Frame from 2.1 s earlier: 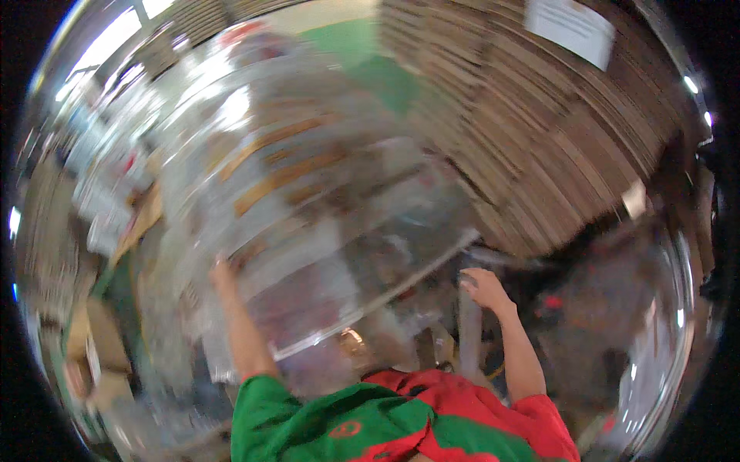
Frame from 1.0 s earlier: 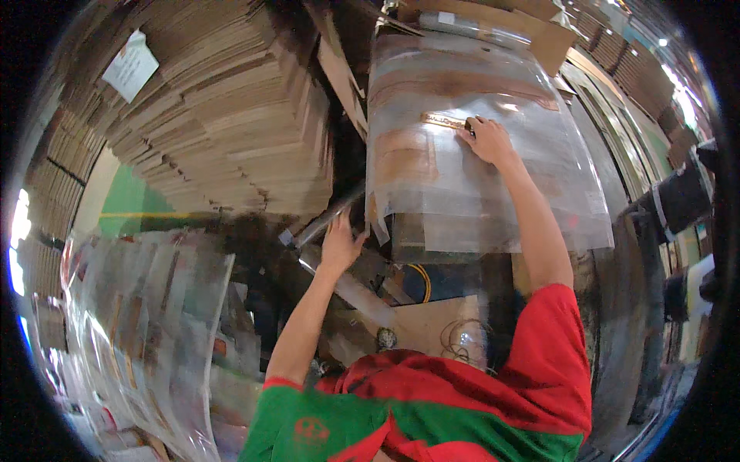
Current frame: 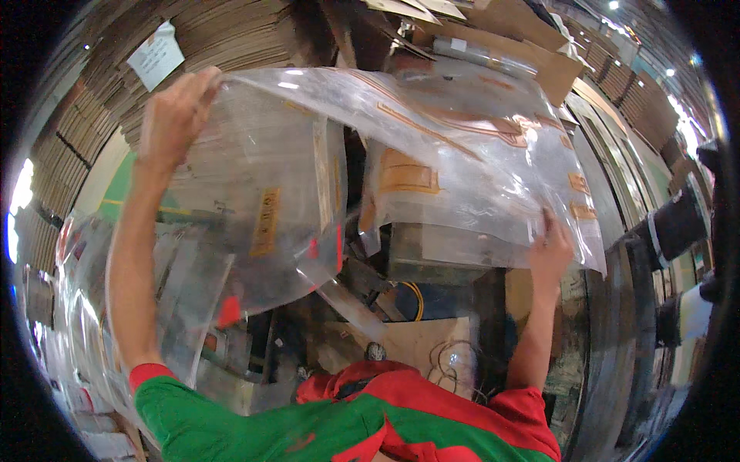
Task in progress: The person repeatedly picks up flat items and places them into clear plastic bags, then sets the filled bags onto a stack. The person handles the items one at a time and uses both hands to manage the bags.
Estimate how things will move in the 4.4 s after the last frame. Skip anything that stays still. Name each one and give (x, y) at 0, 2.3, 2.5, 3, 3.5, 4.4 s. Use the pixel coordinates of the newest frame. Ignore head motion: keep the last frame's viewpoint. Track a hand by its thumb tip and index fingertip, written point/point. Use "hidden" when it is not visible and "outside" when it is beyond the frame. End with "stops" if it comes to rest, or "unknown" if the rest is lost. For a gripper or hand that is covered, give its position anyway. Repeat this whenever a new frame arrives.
clear printing sheet with brown strips and red tape: (370, 150) (51, 329) (88, 324) (134, 355) (136, 321) (136, 321)
clear printing sheet with orange square plates: (474, 191) (474, 191) (474, 191) (474, 191) (474, 191) (482, 157)
right hand: (540, 219)/(545, 208) (74, 157)/(70, 149) (126, 214)/(118, 212) (200, 281)/(199, 272) (277, 292)/(279, 283) (502, 239)/(526, 219)

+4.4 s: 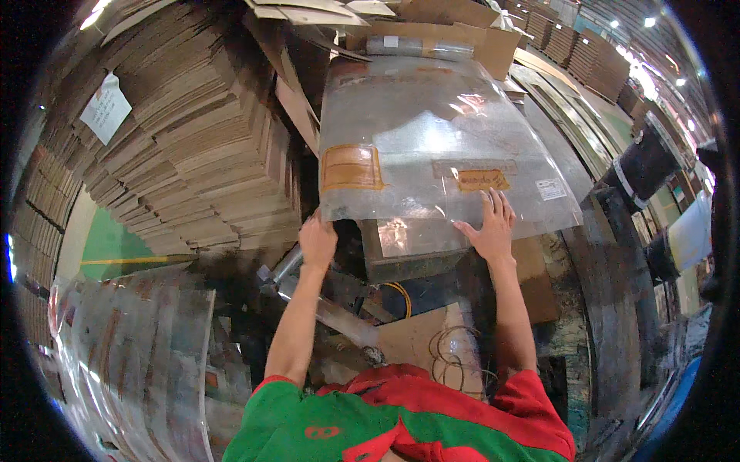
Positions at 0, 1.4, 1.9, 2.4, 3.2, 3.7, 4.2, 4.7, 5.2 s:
clear printing sheet with orange square plates: (434, 144) (167, 218) (90, 333) hidden (146, 417) (158, 423) (125, 422) (161, 433) (155, 423)

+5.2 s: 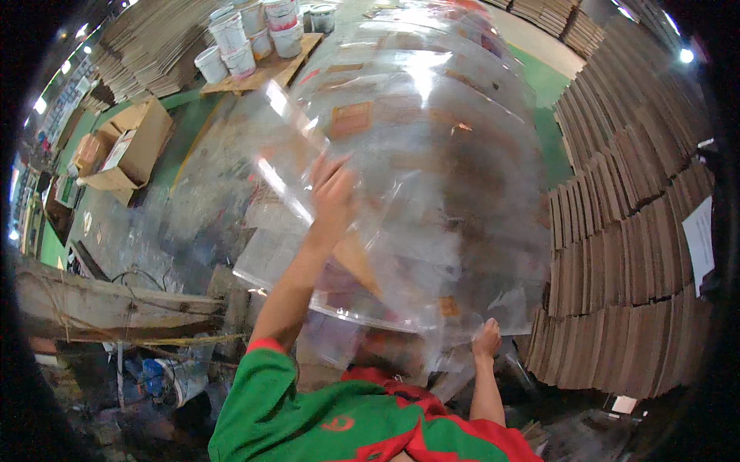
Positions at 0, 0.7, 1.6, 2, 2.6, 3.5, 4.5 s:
clear printing sheet with orange square plates: (405, 214) (406, 206) (411, 186) (427, 181) (417, 185) (451, 208) (554, 328)
left hand: (351, 184)/(358, 174) (276, 293)/(278, 292) (302, 220)/(303, 199) (288, 257)/(290, 239) (298, 203)/(306, 203) (301, 253)/(291, 235) (458, 427)/(470, 413)
right hand: (483, 328)/(488, 322) (488, 344)/(493, 334) (488, 321)/(494, 313) (506, 304)/(513, 293) (467, 325)/(475, 314) (474, 313)/(476, 309) outside

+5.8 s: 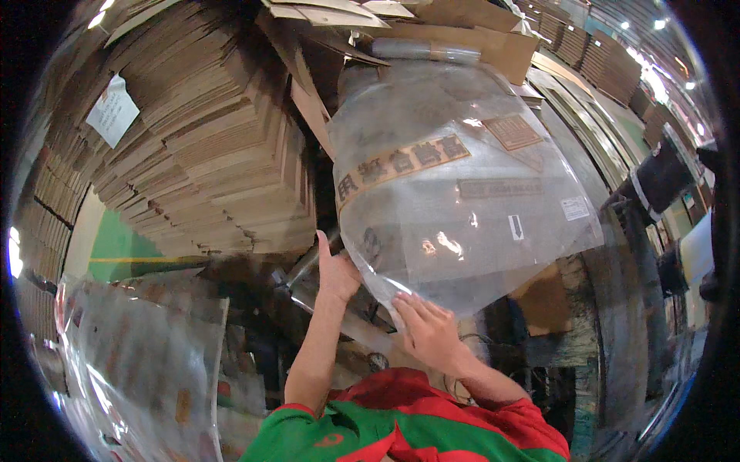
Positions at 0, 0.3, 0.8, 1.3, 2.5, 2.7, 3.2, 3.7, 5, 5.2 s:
clear printing sheet with Chinese lettering: (445, 185) (437, 205) (411, 223) (423, 272) (103, 394) (118, 413) (145, 419) (137, 385) stops
clear printing sheet with HOLIDAY lettering: (497, 196) (497, 196) (497, 196) (497, 196) (497, 196) (497, 196) (497, 196) (497, 196) (464, 230) (441, 237)
left hand: (318, 233)/(360, 234) (312, 254)/(335, 246) (250, 221)/(249, 217) (214, 280)/(222, 266) unknown
right hand: (407, 320)/(399, 298) (413, 342)/(410, 317) (542, 266)/(535, 269) (570, 273)/(561, 263) (174, 291)/(174, 285) (168, 322)/(169, 318) (204, 353)/(207, 348) (311, 329)/(312, 324) (340, 305)/(336, 289) (377, 333)/(380, 306)

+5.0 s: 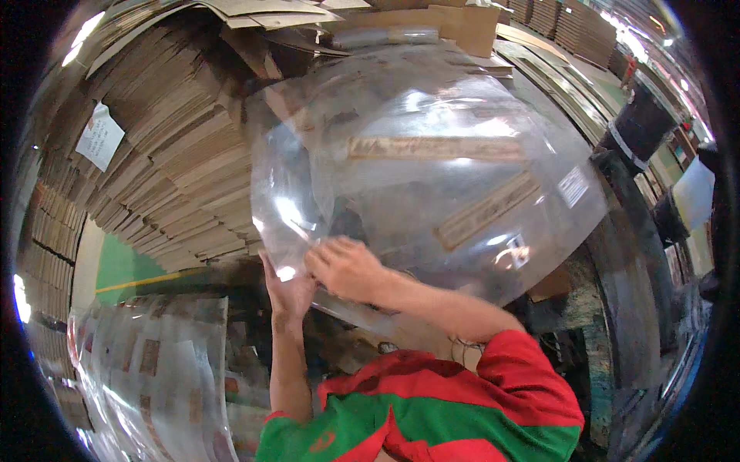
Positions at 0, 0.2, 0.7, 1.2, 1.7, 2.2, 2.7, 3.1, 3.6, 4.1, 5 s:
clear printing sheet with HOLIDAY lettering: (428, 185) (409, 196) (311, 227) (138, 405) (178, 439) (177, 437) (149, 374) stops
clear printing sheet with narrow strips and dark lines: hidden hidden hidden hidden hidden hidden (438, 129) (438, 129) (428, 137) (431, 164) (234, 116)
left hand: (275, 256)/(299, 242) (313, 245)/(317, 237) (170, 278)/(169, 260) (114, 437)/(114, 434) outside outside outside (226, 375)/(219, 374) (340, 197)/(329, 175) (319, 160)/(323, 138) (99, 222)/(100, 218)
right hand: (322, 268)/(316, 254) (361, 293)/(359, 266) (450, 269)/(450, 270) (212, 339)/(213, 340) (219, 374)/(226, 364) (186, 346)/(184, 334) (203, 346)/(198, 332) (397, 201)/(398, 183) (421, 189)/(417, 178) (426, 234)/(419, 207) (414, 93)/(417, 84)

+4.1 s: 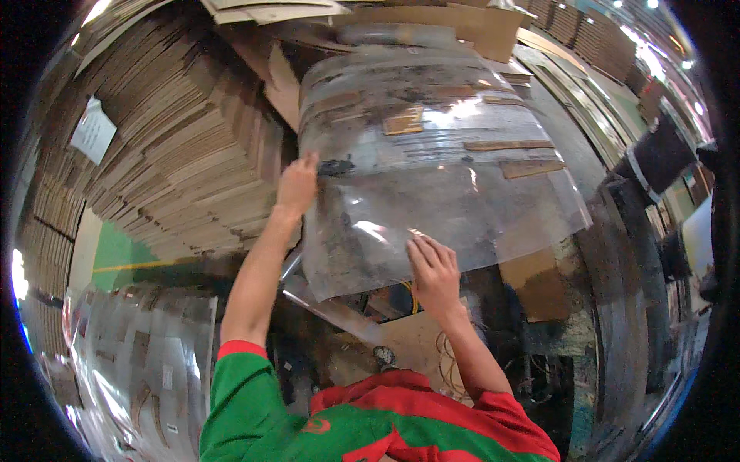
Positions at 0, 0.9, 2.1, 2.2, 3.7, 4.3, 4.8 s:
clear printing sheet with narrow strips and dark lines: (434, 179) (222, 117) (168, 385) stops
clear printing sheet with wide brown plates: hidden (380, 179) (380, 179) (380, 179) (446, 133) (301, 118) (114, 348)
left hand: (308, 172)/(313, 148) (77, 244)/(78, 239) (188, 451)/(175, 445) (187, 451)/(177, 445) (269, 140)/(275, 122) (105, 76)/(118, 49) unknown
right hand: (416, 269)/(411, 241) (418, 106)/(423, 95) (207, 352)/(197, 341) (221, 345)/(214, 333) (488, 294)/(478, 295) (493, 151)/(484, 156) (214, 237)/(201, 207)

